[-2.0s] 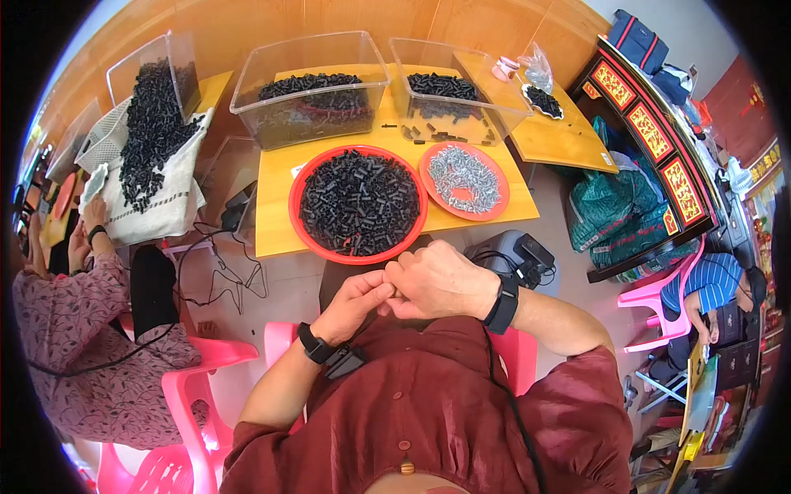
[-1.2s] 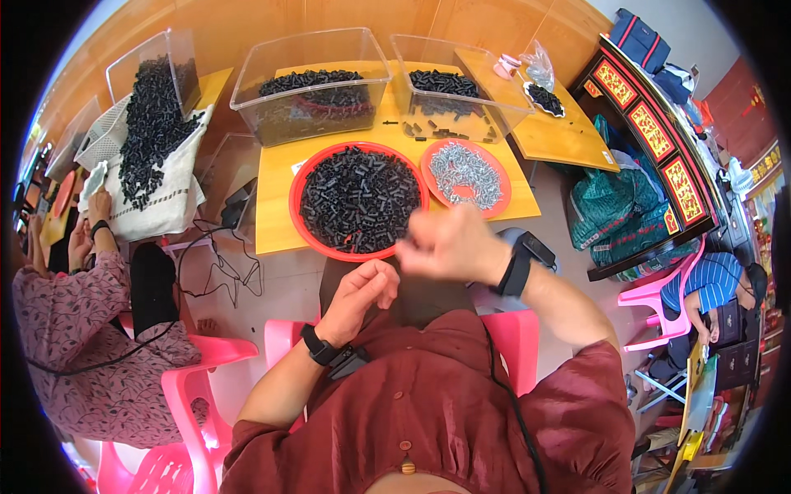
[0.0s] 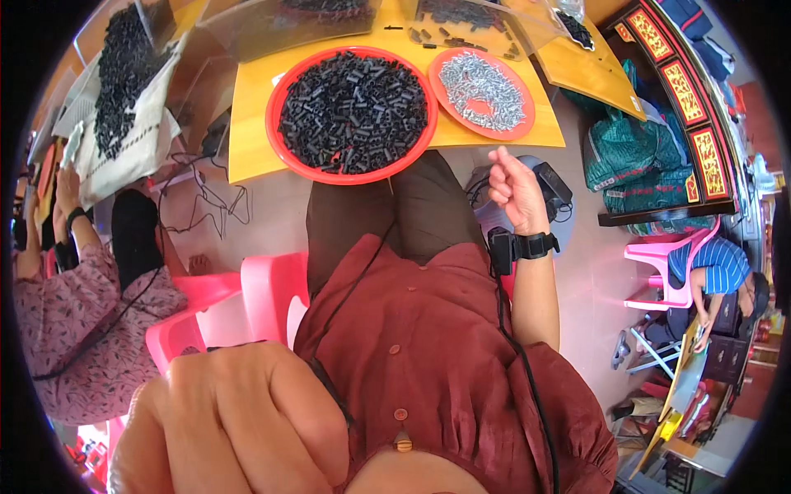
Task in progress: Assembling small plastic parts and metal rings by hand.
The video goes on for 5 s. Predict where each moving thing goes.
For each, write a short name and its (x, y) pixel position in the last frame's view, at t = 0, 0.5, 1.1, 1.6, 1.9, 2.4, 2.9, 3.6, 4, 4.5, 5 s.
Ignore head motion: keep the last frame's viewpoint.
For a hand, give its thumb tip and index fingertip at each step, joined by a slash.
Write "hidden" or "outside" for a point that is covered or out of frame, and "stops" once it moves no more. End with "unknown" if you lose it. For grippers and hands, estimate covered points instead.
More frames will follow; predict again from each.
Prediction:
small black plastic sleeve: hidden hidden hidden hidden hidden hidden hidden (377, 139) (371, 176) (378, 175) (384, 175)
right hand: (504, 151)/(490, 157) (500, 148)/(485, 155) (492, 150)/(477, 157) (484, 152)/(470, 160) (478, 149)/(468, 157) (414, 100)/(420, 90) (414, 83)/(419, 85) (494, 110)/(495, 111) (491, 110)/(492, 106) (492, 108)/(493, 107) (444, 117)/(446, 124)

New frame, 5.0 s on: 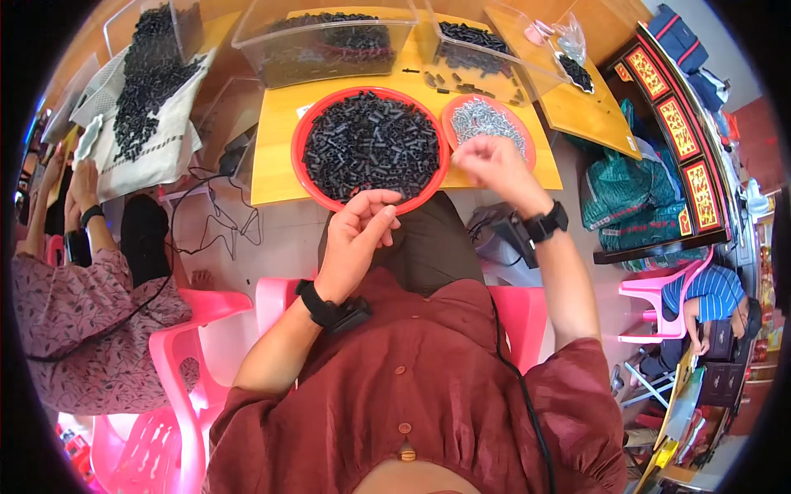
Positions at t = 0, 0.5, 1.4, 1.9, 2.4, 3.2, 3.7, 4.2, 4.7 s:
small black plastic sleeve: (400, 210) (405, 210) (370, 197) (337, 189) (363, 195) (386, 209) (386, 211) (397, 208) (385, 202)
small silver metal ring: hidden hidden (373, 193) (373, 179) (366, 191) (391, 209) hidden hidden hidden
left hand: (390, 211)/(400, 202) (399, 214)/(405, 207) (363, 204)/(363, 200) (327, 188)/(329, 189) (351, 194)/(358, 195) (372, 199)/(384, 195) (374, 201)/(383, 206) (384, 208)/(396, 199) (370, 200)/(382, 191)
right hand: (457, 160)/(457, 166) (411, 207)/(412, 192) (381, 195)/(383, 188) (385, 184)/(388, 177) (378, 200)/(373, 183) (410, 216)/(408, 204) (399, 220)/(402, 209) (408, 216)/(411, 202) (436, 129)/(432, 125)

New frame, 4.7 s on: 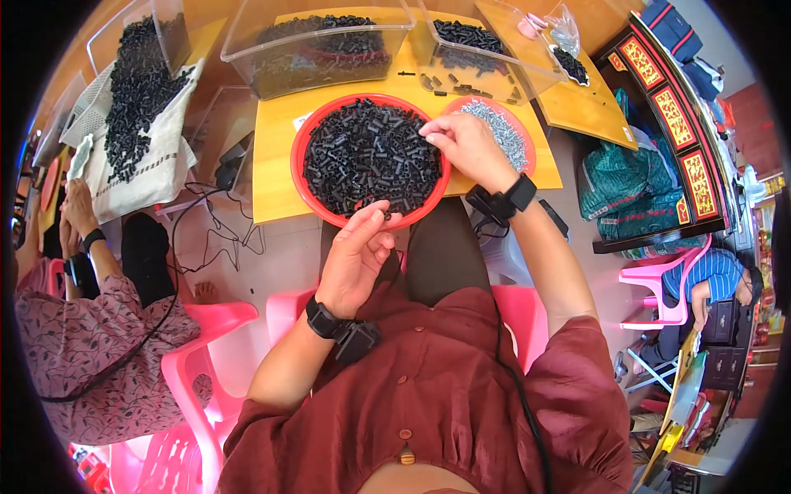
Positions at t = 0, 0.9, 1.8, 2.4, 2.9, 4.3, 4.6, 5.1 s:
right hand: (433, 137)/(429, 131) (408, 148)/(409, 155) (399, 215)/(387, 205) (399, 231)/(413, 212) (396, 240)/(411, 216) (403, 236)/(412, 225) (403, 237)/(419, 225) (404, 232)/(420, 226)

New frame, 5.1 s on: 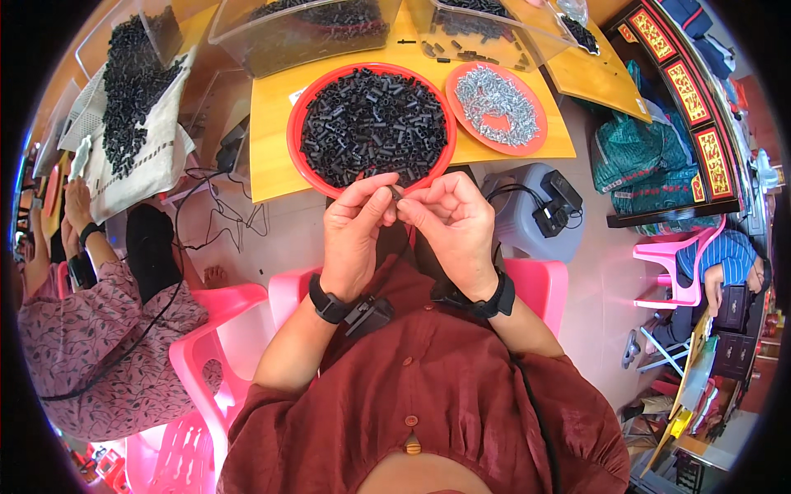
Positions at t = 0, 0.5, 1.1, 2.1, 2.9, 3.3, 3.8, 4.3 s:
small black plastic sleeve: (395, 193) (399, 194) (395, 196) (408, 201) (421, 221) (422, 215) hidden hidden
left hand: (384, 194)/(392, 177) (388, 195)/(395, 178) (381, 192)/(394, 177) (397, 196)/(416, 207) (411, 206)/(423, 222) (400, 198)/(424, 217) (397, 191)/(427, 217) (404, 194)/(427, 213)
right hand: (408, 203)/(425, 195) (409, 203)/(436, 195) (405, 204)/(424, 187) (414, 221)/(418, 188) (422, 234)/(442, 213) (421, 230)/(444, 214) (448, 164)/(470, 160) (399, 135)/(401, 127)

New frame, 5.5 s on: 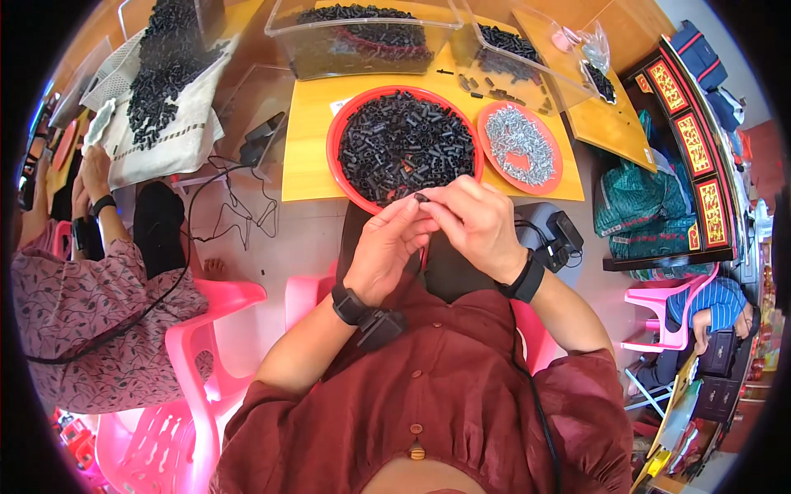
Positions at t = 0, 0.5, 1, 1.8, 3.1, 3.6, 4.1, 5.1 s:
small black plastic sleeve: (420, 198) (452, 233) (452, 239) hidden hidden (448, 225) (424, 209) (432, 216)
left hand: (407, 202)/(425, 196) (439, 226)/(450, 229) (446, 231)/(455, 232) unknown
right hand: (433, 206)/(435, 197) (411, 170)/(411, 167) (402, 173)/(397, 170) (396, 173)/(398, 168) (391, 171)/(397, 168) (417, 148)/(421, 149) (442, 222)/(440, 200) (449, 222)/(453, 193)

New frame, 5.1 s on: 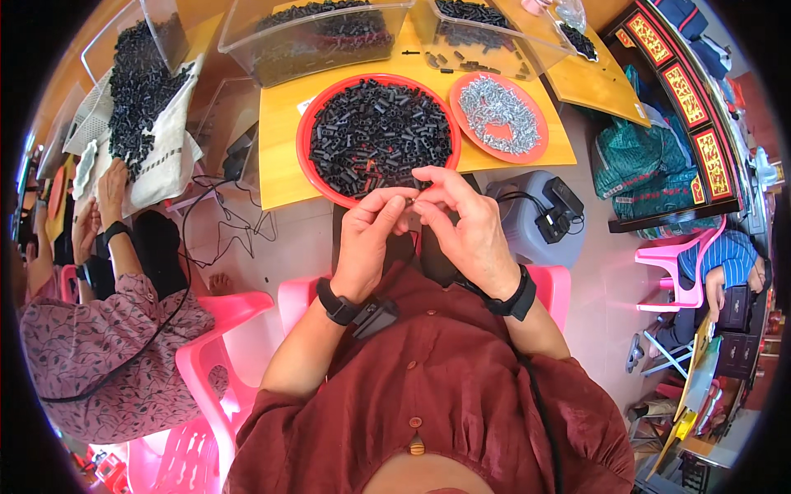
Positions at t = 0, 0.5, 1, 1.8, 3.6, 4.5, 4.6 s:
small black plastic sleeve: (409, 201) (424, 216) (386, 196) (326, 166) (382, 194) (400, 202) (403, 202)
small black plastic insert: hidden hidden hidden (378, 163) (392, 200) hidden hidden
left hand: (399, 199)/(411, 194) (417, 213)/(422, 212) (408, 206)/(412, 196) (309, 174)/(323, 163) (373, 191)/(383, 183) (390, 195)/(409, 206) (394, 195)/(413, 208)
right hand: (427, 206)/(425, 175) (437, 225)/(428, 185) (423, 221)/(428, 207) (381, 169)/(379, 161) (400, 208)/(396, 174) (402, 226)/(408, 196) (404, 228)/(411, 196)

